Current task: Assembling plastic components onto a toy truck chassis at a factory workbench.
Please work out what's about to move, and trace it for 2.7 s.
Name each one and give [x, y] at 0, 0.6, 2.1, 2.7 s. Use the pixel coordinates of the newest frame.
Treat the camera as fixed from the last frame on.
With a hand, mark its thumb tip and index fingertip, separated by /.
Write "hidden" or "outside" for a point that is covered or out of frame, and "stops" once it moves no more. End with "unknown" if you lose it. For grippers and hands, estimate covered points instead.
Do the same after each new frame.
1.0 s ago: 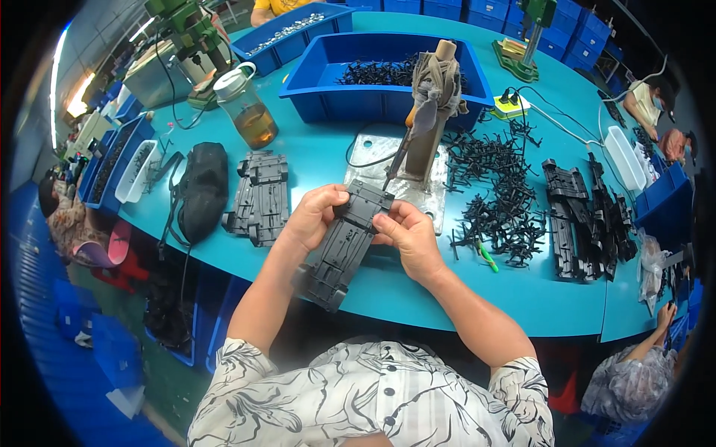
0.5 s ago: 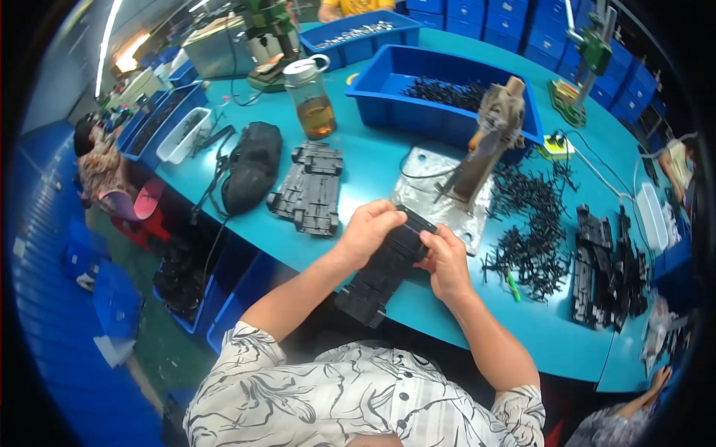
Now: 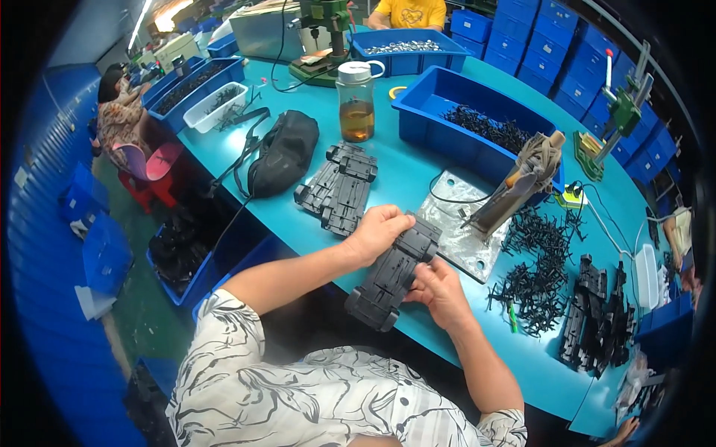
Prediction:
black toy truck chassis: [394, 272] [378, 205] [384, 234] hidden
stack of black toy truck chassis: [338, 188] [351, 177] [366, 224] [277, 302]
left hand: [414, 219]/[407, 231] [350, 181]/[326, 168] [353, 250]/[366, 203] [275, 281]/[285, 283]
right hand: [423, 263]/[415, 262] [390, 197]/[399, 209] [374, 259]/[381, 243] [368, 288]/[373, 273]

